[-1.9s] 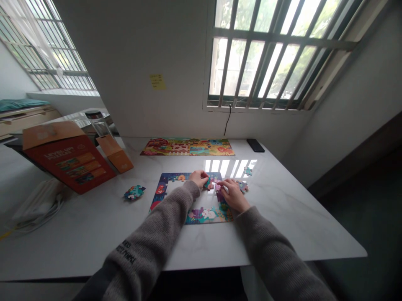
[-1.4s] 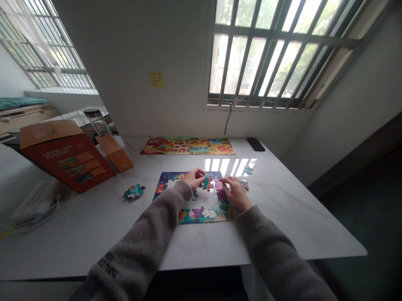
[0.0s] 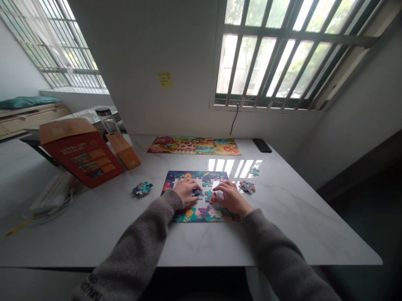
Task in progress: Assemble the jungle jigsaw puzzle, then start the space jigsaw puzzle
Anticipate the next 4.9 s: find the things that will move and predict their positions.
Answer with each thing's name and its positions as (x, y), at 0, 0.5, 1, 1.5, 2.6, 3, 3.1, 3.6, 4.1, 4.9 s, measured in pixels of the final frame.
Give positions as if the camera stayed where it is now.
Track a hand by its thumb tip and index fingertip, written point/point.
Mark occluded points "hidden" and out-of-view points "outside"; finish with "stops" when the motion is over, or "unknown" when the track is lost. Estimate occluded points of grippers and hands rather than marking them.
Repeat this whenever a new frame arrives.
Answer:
teal jigsaw piece: (208, 196) (209, 198) (206, 190) (205, 189) (207, 189) (207, 189) (207, 189) (208, 188) (207, 198) (206, 197)
left hand: (197, 198)/(199, 191) (195, 197)/(197, 191) (192, 195)/(195, 191) (200, 199)/(205, 193) (200, 195)/(206, 190) (200, 195)/(206, 185) (199, 195)/(206, 185) (200, 196)/(205, 186) (202, 198)/(205, 192) (183, 178)/(185, 175)
right hand: (214, 198)/(213, 192) (214, 204)/(214, 195) (209, 195)/(210, 189) (210, 194)/(206, 189) (212, 196)/(212, 189) (212, 196)/(213, 189) (212, 196)/(213, 189) (211, 193)/(214, 187) (218, 186)/(216, 185) (211, 200)/(207, 190)

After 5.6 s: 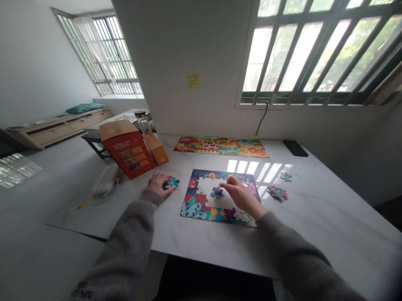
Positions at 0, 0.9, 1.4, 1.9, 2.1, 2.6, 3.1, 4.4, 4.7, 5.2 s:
teal-green jigsaw piece: (172, 182) (218, 193) (229, 184) (228, 186) (228, 188) (222, 194) (234, 198) (232, 201) stops
teal patterned jigsaw piece: hidden hidden (210, 185) (211, 186) (212, 187) (216, 188) (221, 190) stops
left hand: (173, 186)/(171, 178) (218, 202)/(219, 190) (214, 190)/(215, 181) (215, 192)/(215, 183) (216, 194)/(216, 182) (225, 202)/(225, 188) (219, 199)/(223, 199) (224, 213)/(228, 208) stops
right hand: (227, 189)/(220, 189) (219, 192)/(217, 183) (232, 183)/(231, 183) (232, 184)/(233, 186) (230, 186)/(231, 185) (224, 189)/(221, 183) (237, 195)/(238, 194) (235, 205)/(234, 198) stops

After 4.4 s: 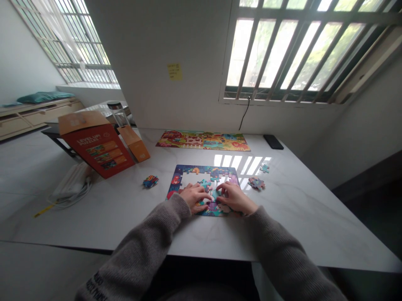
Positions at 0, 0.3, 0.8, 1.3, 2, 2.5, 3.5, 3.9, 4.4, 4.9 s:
teal patterned jigsaw piece: (205, 184) (205, 184) (205, 184) (205, 184) (205, 184) (198, 183) (197, 184) hidden hidden hidden
stack of dark multicolored jigsaw pieces: (150, 181) (150, 181) (150, 181) (150, 181) (150, 181) (150, 181) (181, 178) (206, 182) (208, 179) (211, 177)
left hand: (207, 207)/(211, 201) (207, 207)/(212, 201) (208, 207)/(211, 203) (202, 194)/(203, 195) (184, 177)/(185, 177) (148, 173)/(147, 169) (184, 187)/(187, 170) (208, 191)/(210, 169) (209, 184)/(208, 172) (208, 178)/(206, 173)
right hand: (218, 198)/(217, 191) (219, 199)/(217, 191) (220, 199)/(218, 193) (229, 198)/(221, 201) (215, 190)/(210, 189) (202, 189)/(199, 182) (204, 184)/(200, 180) (208, 180)/(209, 175) (212, 177)/(216, 181) (219, 173)/(220, 178)

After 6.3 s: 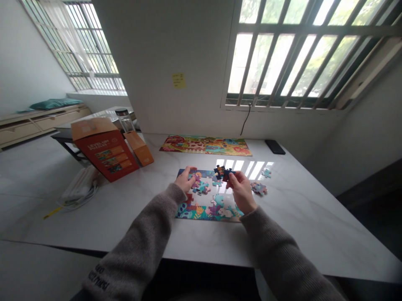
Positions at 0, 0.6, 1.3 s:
pink-purple jigsaw piece: (196, 179) (206, 188) (207, 188)
left hand: (196, 178)/(197, 171) (206, 192)/(204, 180) (207, 190)/(211, 180)

